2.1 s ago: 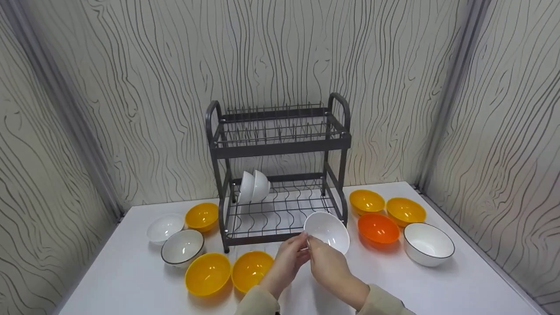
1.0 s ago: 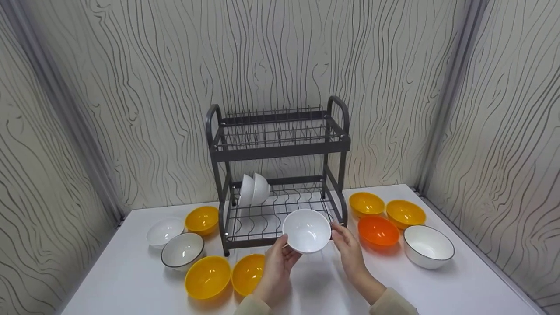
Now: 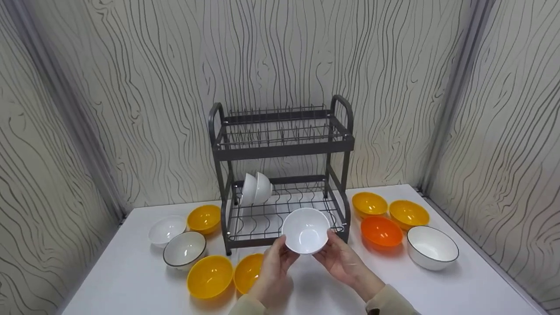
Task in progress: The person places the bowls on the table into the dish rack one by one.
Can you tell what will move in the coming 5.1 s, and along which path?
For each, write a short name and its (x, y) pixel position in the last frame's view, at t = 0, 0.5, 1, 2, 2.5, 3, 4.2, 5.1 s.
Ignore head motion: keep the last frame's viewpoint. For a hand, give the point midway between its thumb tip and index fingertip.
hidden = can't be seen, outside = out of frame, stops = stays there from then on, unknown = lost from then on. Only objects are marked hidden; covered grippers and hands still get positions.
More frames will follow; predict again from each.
small white bowl: (306, 231) (300, 218) (297, 207) (287, 183) (282, 185) (278, 186) (273, 183) (274, 183)
left hand: (294, 242) (281, 233) (267, 242) stops
right hand: (329, 235) (323, 225) (316, 214) (298, 190) (290, 194) (286, 194) (279, 192) (281, 192)

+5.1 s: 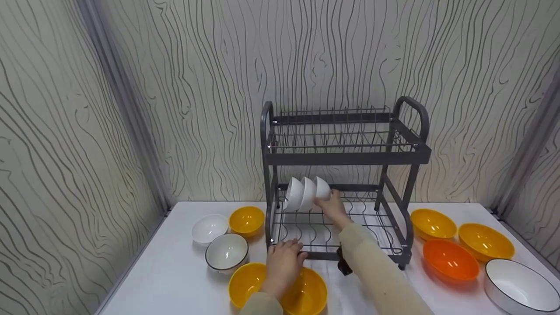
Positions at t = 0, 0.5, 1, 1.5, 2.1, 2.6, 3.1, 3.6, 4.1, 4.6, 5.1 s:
red-orange bowl: (451, 262) (451, 262) (451, 262) (451, 262) (451, 262) (451, 262) (451, 262) (457, 270) (456, 272) (459, 277) (458, 281)
right hand: (329, 201) (336, 203) (361, 212) (426, 236) (487, 275) (495, 298) (475, 297) (480, 302) (470, 304) (463, 309) (457, 311)

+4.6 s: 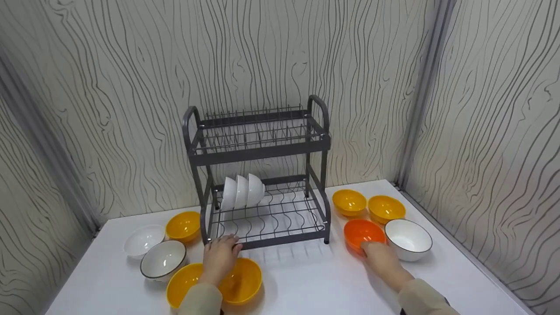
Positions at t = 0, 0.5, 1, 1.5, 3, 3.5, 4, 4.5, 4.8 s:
red-orange bowl: (364, 236) (364, 239) (346, 232) (330, 231) (308, 223) (295, 205) (283, 197) (277, 194) (277, 191)
left hand: (248, 249) (249, 244) (292, 232) (315, 238) (298, 235) (282, 241) (279, 245) stops
right hand: (371, 262) (367, 264) (348, 260) (334, 261) (326, 232) (313, 214) (294, 206) (285, 202) (285, 201)

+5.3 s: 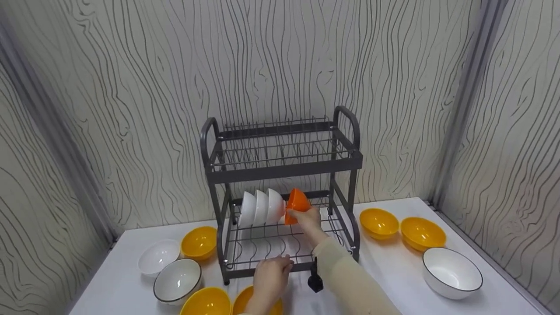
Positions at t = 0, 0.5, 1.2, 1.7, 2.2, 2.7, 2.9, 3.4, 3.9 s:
right hand: (304, 216) (298, 214) (294, 215) (293, 216) (300, 217) (308, 217) (314, 217) (342, 221) (394, 235)

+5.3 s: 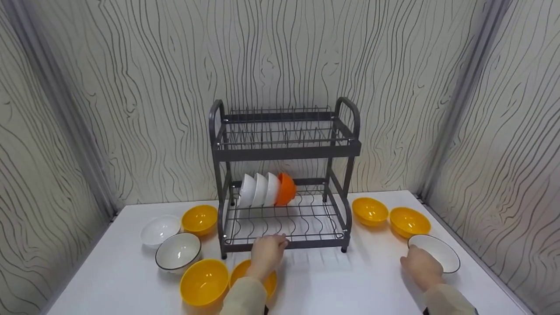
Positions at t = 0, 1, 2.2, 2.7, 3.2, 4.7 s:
ribbed white bowl with dark rim: (435, 254) (433, 254) (376, 237) (338, 239) (327, 243) (281, 230)
left hand: (295, 249) (294, 250) (295, 239) (311, 239) (306, 249) (269, 242)
right hand: (413, 262) (415, 269) (360, 258) (324, 266) (315, 272) (302, 240)

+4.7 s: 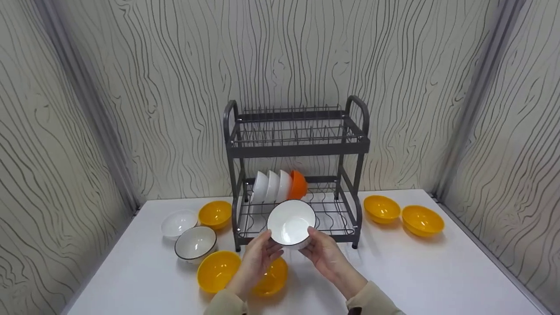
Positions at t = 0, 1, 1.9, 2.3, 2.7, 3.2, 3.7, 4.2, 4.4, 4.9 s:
ribbed white bowl with dark rim: (291, 224) (272, 209) (262, 206) (258, 205) (256, 206) (256, 207) (255, 208) stops
left hand: (280, 236) (260, 243) (260, 244) (260, 244) (260, 244) (259, 246) (259, 246) (259, 247) stops
right hand: (311, 234) (284, 220) (265, 220) (262, 221) (261, 220) (262, 222) (261, 225) (261, 227) (263, 228) (271, 246)

